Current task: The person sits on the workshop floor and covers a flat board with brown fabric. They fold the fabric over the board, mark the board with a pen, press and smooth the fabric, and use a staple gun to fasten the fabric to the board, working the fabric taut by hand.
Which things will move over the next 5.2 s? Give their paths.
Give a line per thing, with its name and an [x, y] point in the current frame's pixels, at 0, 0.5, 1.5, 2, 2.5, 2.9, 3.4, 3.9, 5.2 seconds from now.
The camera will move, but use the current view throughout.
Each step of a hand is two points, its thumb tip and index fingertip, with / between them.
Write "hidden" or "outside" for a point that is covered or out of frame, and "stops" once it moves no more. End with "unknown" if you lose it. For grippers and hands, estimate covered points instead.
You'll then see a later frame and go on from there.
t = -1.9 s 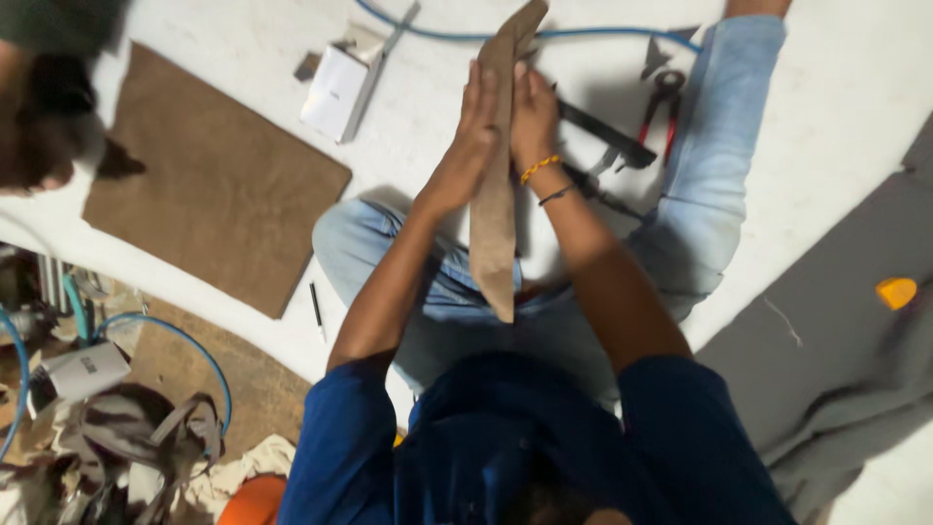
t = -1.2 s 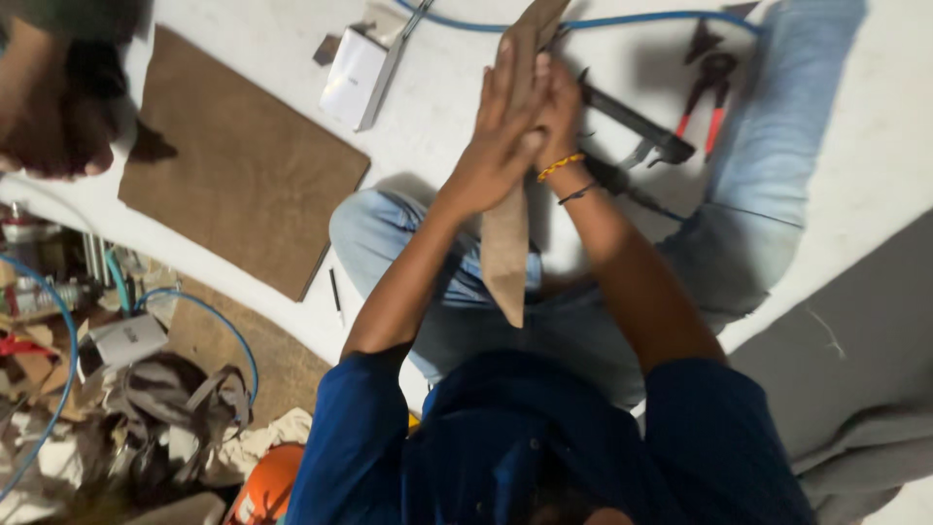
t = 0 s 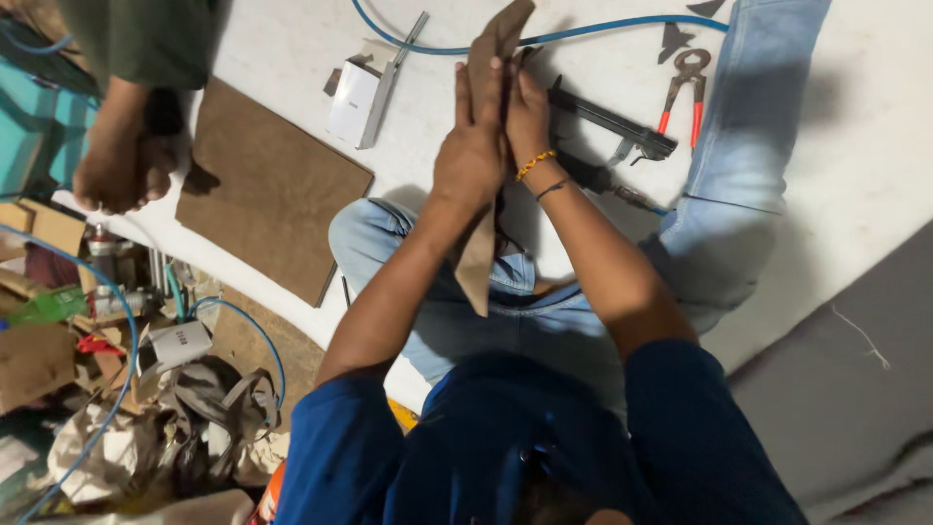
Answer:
board wrapped in brown fabric: [493, 146] [461, 146] [430, 147] [437, 140] [437, 144] [462, 133] [493, 147] [502, 153] [465, 159]
gray and red pneumatic staple gun: [589, 143] [583, 135] [502, 91] [534, 87] [495, 108] [556, 149] [567, 158] stops
left hand: [496, 136]/[489, 69] [441, 130]/[449, 66] [415, 118]/[429, 87] [418, 114]/[415, 39] [420, 111]/[411, 37] [471, 112]/[436, 42] [468, 65]/[489, 42] [478, 107]/[488, 70] [468, 168]/[466, 108]
right hand: [506, 56]/[491, 61] [517, 160]/[541, 138] [505, 128]/[513, 115] [537, 127]/[540, 111] [507, 136]/[514, 120] [550, 179]/[545, 166] [519, 93]/[503, 94] [543, 119]/[518, 115] [493, 137]/[474, 139]

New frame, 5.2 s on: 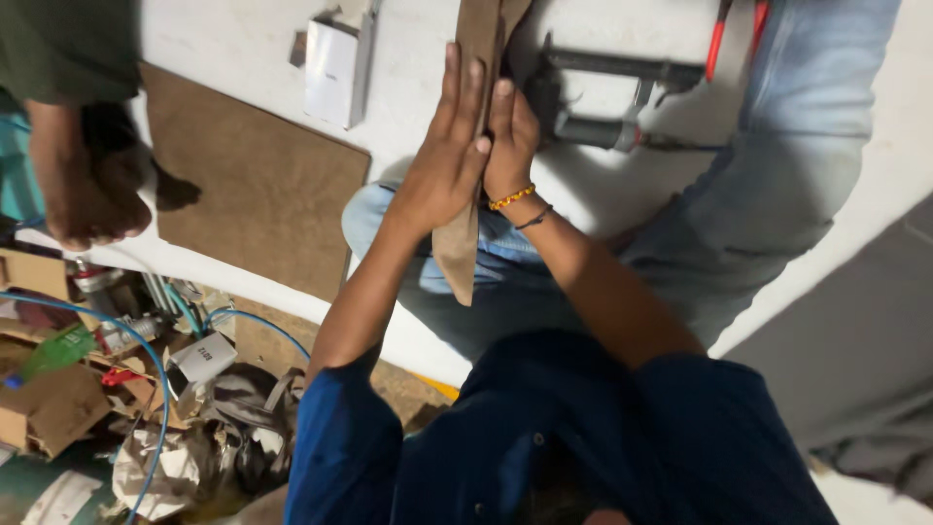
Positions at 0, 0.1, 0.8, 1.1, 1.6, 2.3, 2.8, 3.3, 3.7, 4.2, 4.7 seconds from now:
board wrapped in brown fabric: [478, 124] [476, 117] [449, 106] [436, 117] [434, 117] [438, 121] [448, 109] [509, 69] [521, 62] [529, 78] [519, 92]
gray and red pneumatic staple gun: [595, 102] [595, 102] [590, 96] [574, 89] [524, 100] [519, 144] [592, 46] [620, 66] stops
left hand: [489, 139]/[476, 64] [483, 136]/[477, 64] [411, 131]/[429, 55] [408, 131]/[427, 62] [410, 121]/[429, 82] [416, 119]/[384, 41] [430, 110]/[393, 27] [504, 20]/outside [473, 62]/[482, 16] [542, 157]/[520, 91] [491, 96]/[479, 37]
right hand: [505, 89]/[480, 93] [501, 87]/[476, 86] [562, 124]/[558, 108] [554, 121]/[553, 91] [516, 123]/[512, 96] [515, 159]/[518, 134] [576, 86]/[576, 63] [535, 63]/[520, 81] [555, 65]/[530, 63] [561, 96]/[543, 92] [548, 92]/[525, 92]

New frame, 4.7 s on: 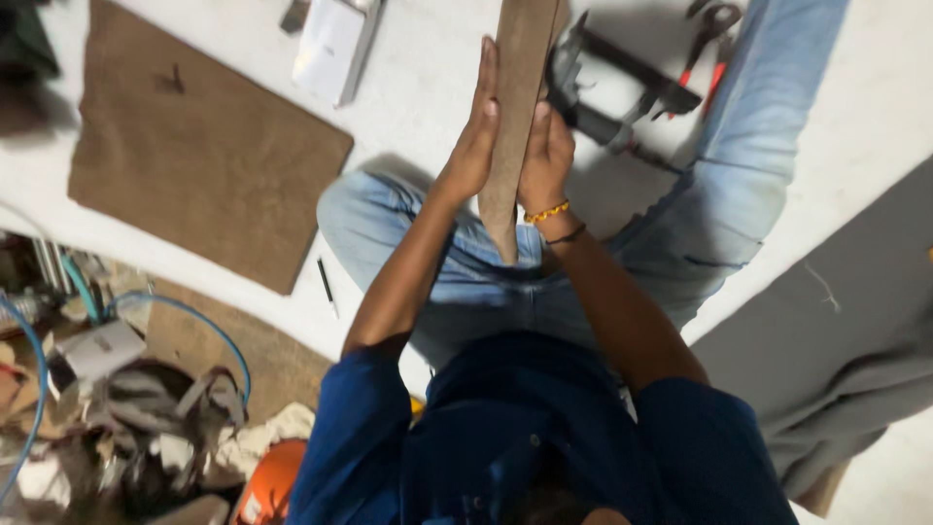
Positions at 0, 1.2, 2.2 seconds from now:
board wrapped in brown fabric: [518, 102] [473, 99] [458, 99]
gray and red pneumatic staple gun: [605, 95] [592, 90] [548, 105]
left hand: [496, 100]/[489, 43] [435, 137]/[464, 66] [431, 136]/[453, 98]
right hand: [544, 107]/[519, 105] [564, 115]/[570, 107] [535, 129]/[538, 107]

